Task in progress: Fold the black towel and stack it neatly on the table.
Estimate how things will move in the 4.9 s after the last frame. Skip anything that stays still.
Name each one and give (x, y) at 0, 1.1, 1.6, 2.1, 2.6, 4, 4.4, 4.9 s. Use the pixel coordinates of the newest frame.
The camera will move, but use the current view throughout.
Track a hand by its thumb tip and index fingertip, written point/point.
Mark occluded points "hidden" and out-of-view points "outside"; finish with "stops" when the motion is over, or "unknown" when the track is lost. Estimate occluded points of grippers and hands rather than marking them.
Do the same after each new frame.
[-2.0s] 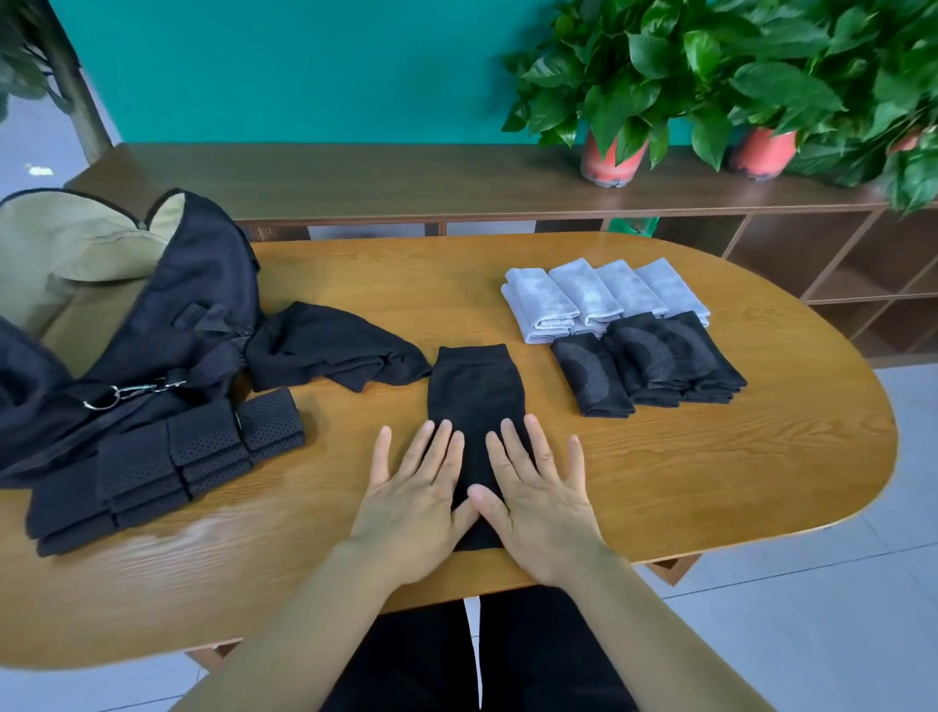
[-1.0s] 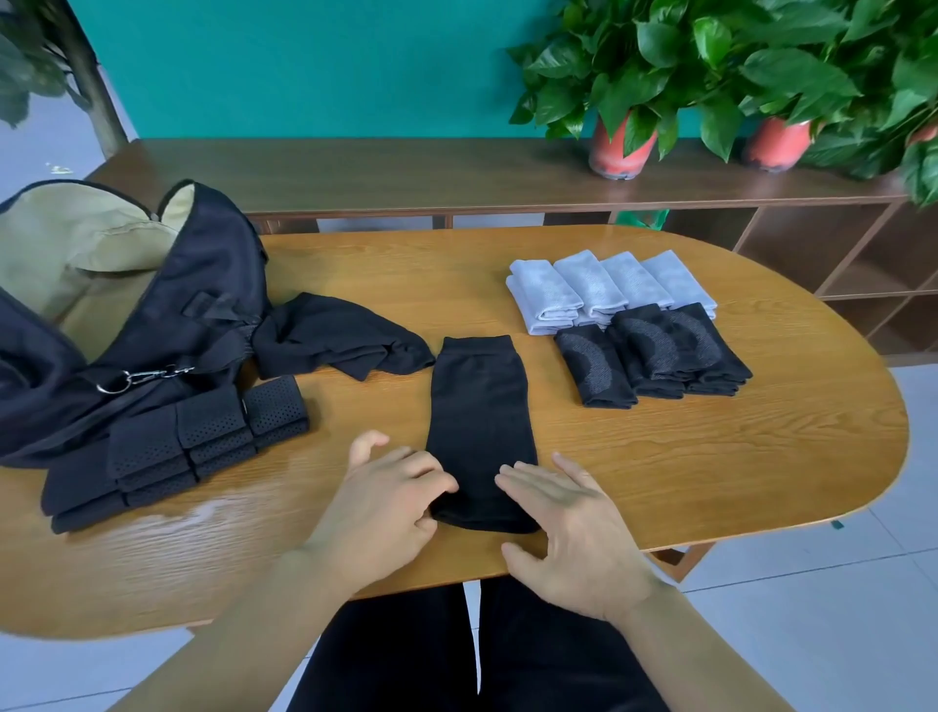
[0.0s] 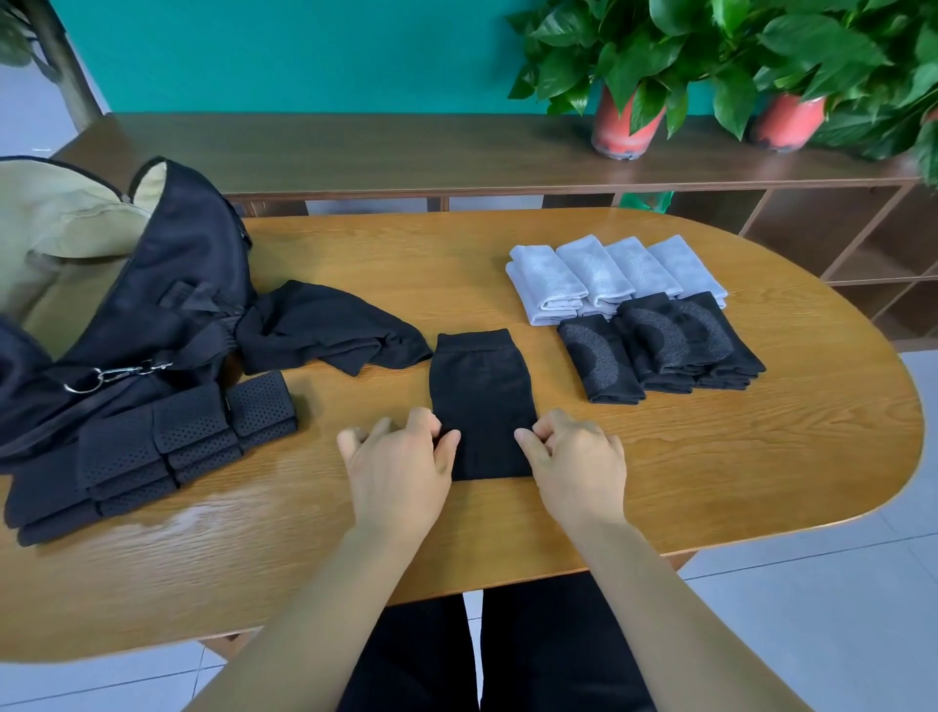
black fabric sleeve with gray ring: (482, 414) (497, 424) (498, 433) (497, 421) (508, 436) (509, 425) (509, 423) (509, 416)
left hand: (452, 421)/(432, 428) (462, 464)/(441, 465) (458, 445)/(452, 428) (504, 448)/(490, 423) (473, 449)/(496, 418) (504, 508)/(498, 480) (484, 504)/(489, 487) (493, 464)/(481, 468)
right hand: (520, 422)/(535, 434) (501, 511)/(503, 450) (516, 468)/(507, 429) (522, 410)/(515, 389) (536, 450)/(543, 430) (544, 464)/(542, 427) (539, 520)/(521, 467) (549, 477)/(537, 458)

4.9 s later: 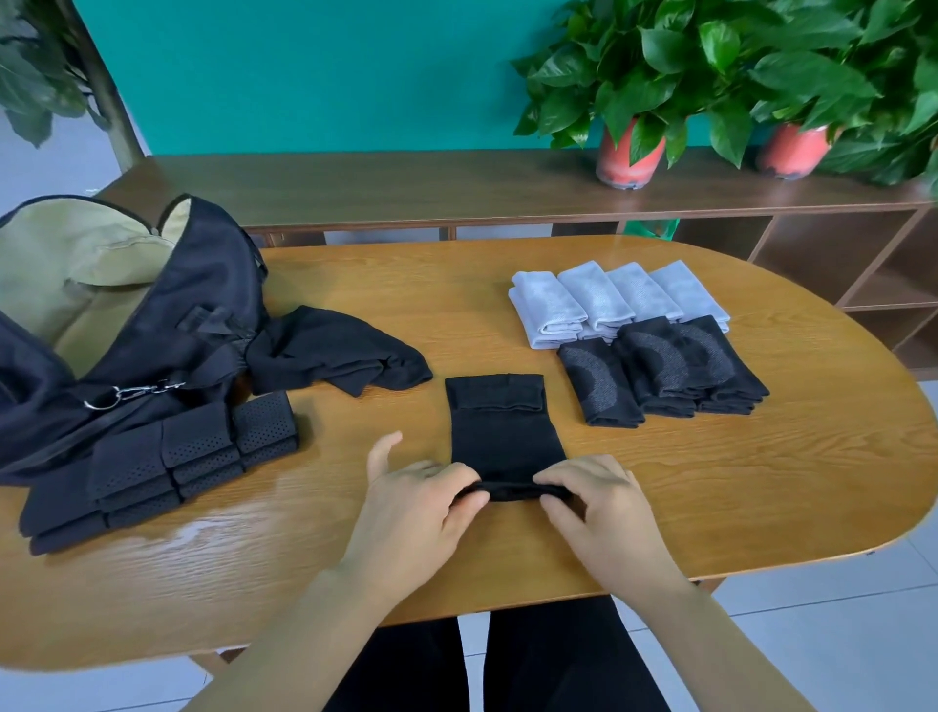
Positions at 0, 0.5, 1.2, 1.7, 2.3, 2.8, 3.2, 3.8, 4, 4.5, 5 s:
black fabric sleeve with gray ring: (503, 436) (500, 425) (502, 430) (500, 430) (503, 443) (506, 449) (507, 439) (506, 421) (502, 424) (509, 411) (504, 420)
left hand: (485, 484)/(474, 488) (467, 410)/(461, 424) (454, 435)/(449, 426) (487, 478)/(487, 418) (472, 475)/(482, 469) (474, 496)/(483, 487) (483, 472)/(482, 471) (479, 385)/(467, 381) (474, 392)/(450, 378) (502, 438)/(504, 397) (485, 432)/(476, 387)
right hand: (544, 499)/(532, 480) (539, 421)/(546, 436) (562, 432)/(561, 421) (511, 490)/(521, 420) (539, 504)/(522, 452) (551, 500)/(524, 469) (548, 471)/(538, 460) (545, 385)/(560, 404) (536, 382)/(561, 391) (520, 445)/(519, 405) (508, 445)/(531, 389)

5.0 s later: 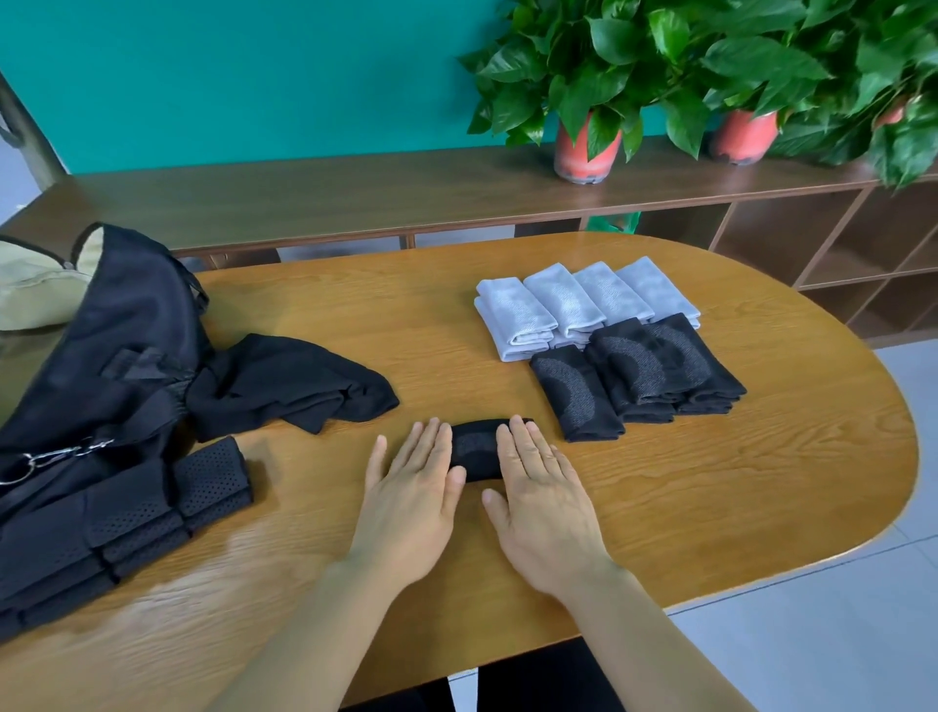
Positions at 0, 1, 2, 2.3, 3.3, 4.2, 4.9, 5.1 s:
black fabric sleeve with gray ring: (478, 448) (475, 469) (588, 375) (580, 384) (593, 379) (581, 373) stops
black fabric sleeve with gray ring: (292, 380) (292, 380) (292, 380) (292, 380) (292, 380) (301, 376) (298, 362) (291, 308)
left hand: (458, 468)/(446, 412) (443, 445)/(430, 442) (571, 339)/(602, 323) (564, 345)/(579, 333) (620, 391)/(598, 341) (260, 374)/(263, 331) (222, 365)/(220, 324) (204, 330)/(168, 302)
right hand: (485, 475)/(505, 410) (514, 446)/(531, 425) (628, 399)/(623, 386) (608, 410)/(610, 398) (631, 406)/(625, 401) (312, 341)/(317, 352) (291, 310)/(285, 314) (278, 267)/(278, 275)

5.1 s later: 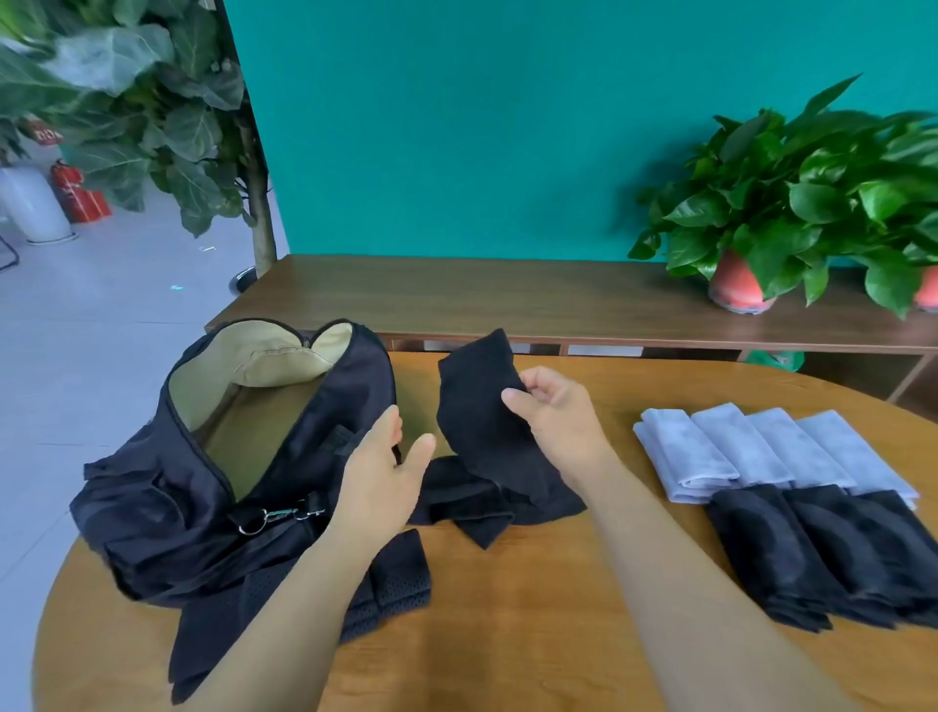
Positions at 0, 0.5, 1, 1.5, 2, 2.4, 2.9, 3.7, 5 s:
black fabric sleeve with gray ring: (488, 418) (610, 539) (641, 671) (624, 635) (622, 629) (621, 627) (633, 633) (630, 617) (616, 599)
left hand: (428, 434)/(396, 400) (566, 435)/(563, 461) (572, 528)/(550, 562) (598, 554)/(574, 495) (592, 580)/(562, 515) (622, 691)/(584, 627) (609, 696)/(594, 649) (626, 691)/(604, 692) (563, 620)/(563, 612)
right hand: (499, 389)/(498, 396) (649, 446)/(646, 487) (648, 539)/(704, 574) (609, 555)/(619, 513) (616, 557)/(626, 503) (630, 667)/(644, 608) (703, 671)/(679, 594) outside/(668, 674) (669, 604)/(685, 622)

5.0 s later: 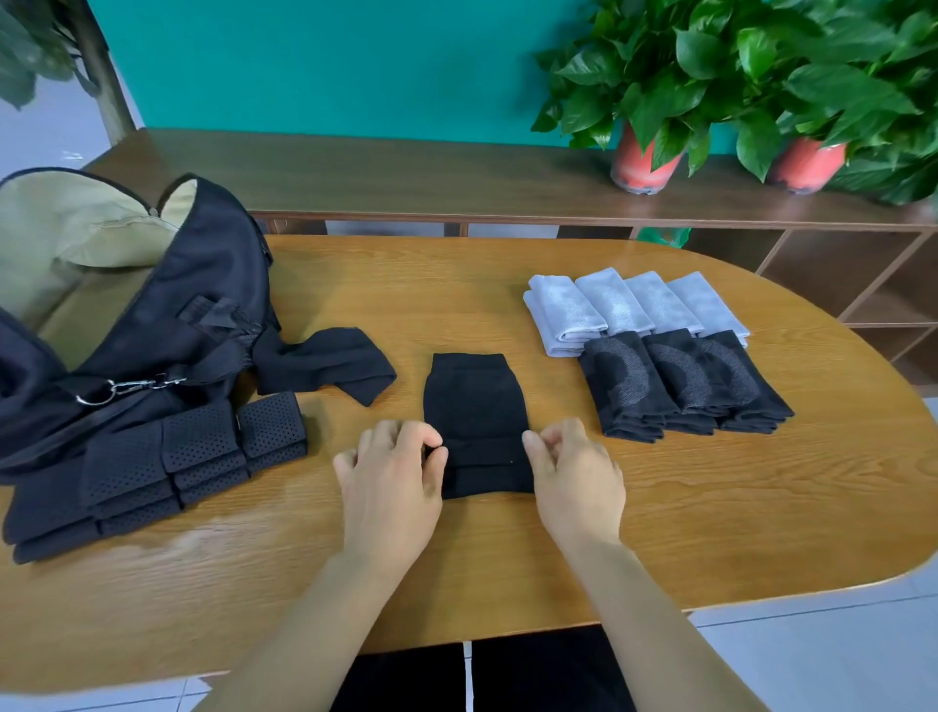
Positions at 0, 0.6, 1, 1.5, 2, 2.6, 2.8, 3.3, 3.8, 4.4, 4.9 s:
black fabric sleeve with gray ring: (479, 427) (479, 424) (482, 430) (492, 412) (486, 417) (493, 424) (488, 422) (492, 431) (489, 432) (487, 410) (482, 416)
left hand: (435, 454)/(434, 447) (477, 504)/(454, 465) (439, 455)/(426, 442) (493, 436)/(483, 414) (488, 456)/(486, 422) (486, 477)/(490, 432) (497, 491)/(483, 417) (464, 437)/(465, 375) (472, 517)/(481, 488) (462, 417)/(449, 438) (460, 427)/(449, 444)
right hand: (530, 430)/(543, 444) (505, 498)/(514, 438) (468, 530)/(474, 492) (534, 443)/(521, 431) (529, 464)/(524, 427) (525, 439)/(527, 416) (524, 446)/(534, 418) (506, 507)/(522, 457) (547, 522)/(519, 468) (534, 427)/(543, 448) (521, 414)/(530, 428)

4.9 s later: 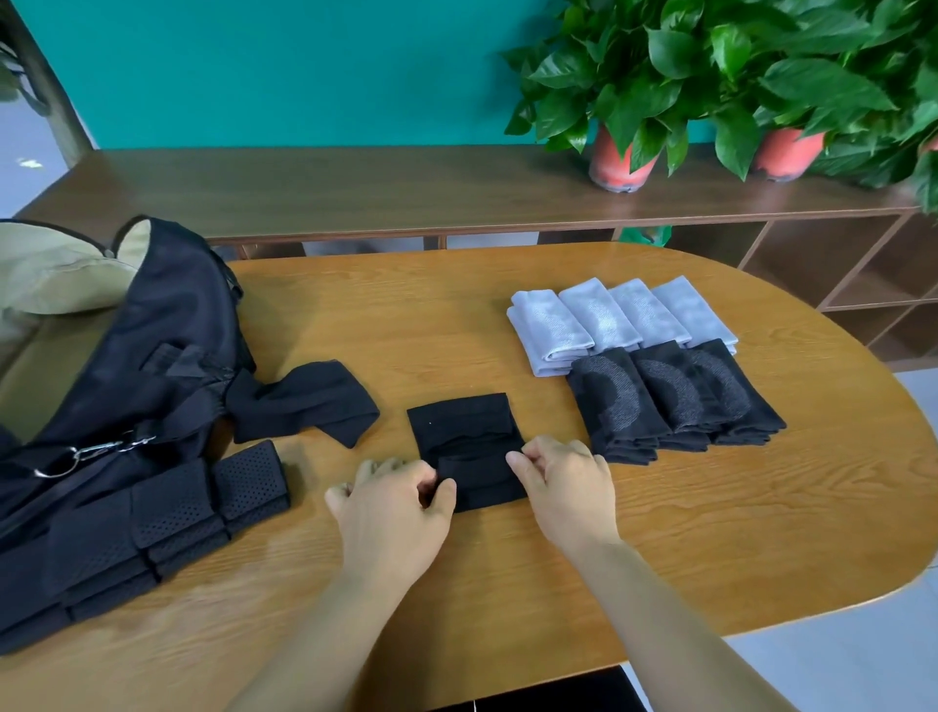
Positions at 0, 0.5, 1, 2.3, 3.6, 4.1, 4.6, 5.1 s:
black fabric sleeve with gray ring: (471, 451) (470, 446) (468, 445) (470, 448) (473, 453) (507, 472) (556, 423) (563, 404)
left hand: (447, 467)/(437, 484) (469, 505)/(470, 458) (453, 513)/(460, 472) (426, 421)/(420, 461) (456, 462)/(443, 413) (488, 509)/(483, 483) (547, 436)/(548, 394) (554, 414)/(558, 379)
right hand: (510, 446)/(521, 458) (509, 466)/(510, 434) (497, 513)/(511, 460) (511, 423)/(531, 445) (487, 471)/(500, 416) (535, 518)/(541, 488) (571, 489)/(573, 459) (576, 464)/(571, 435)

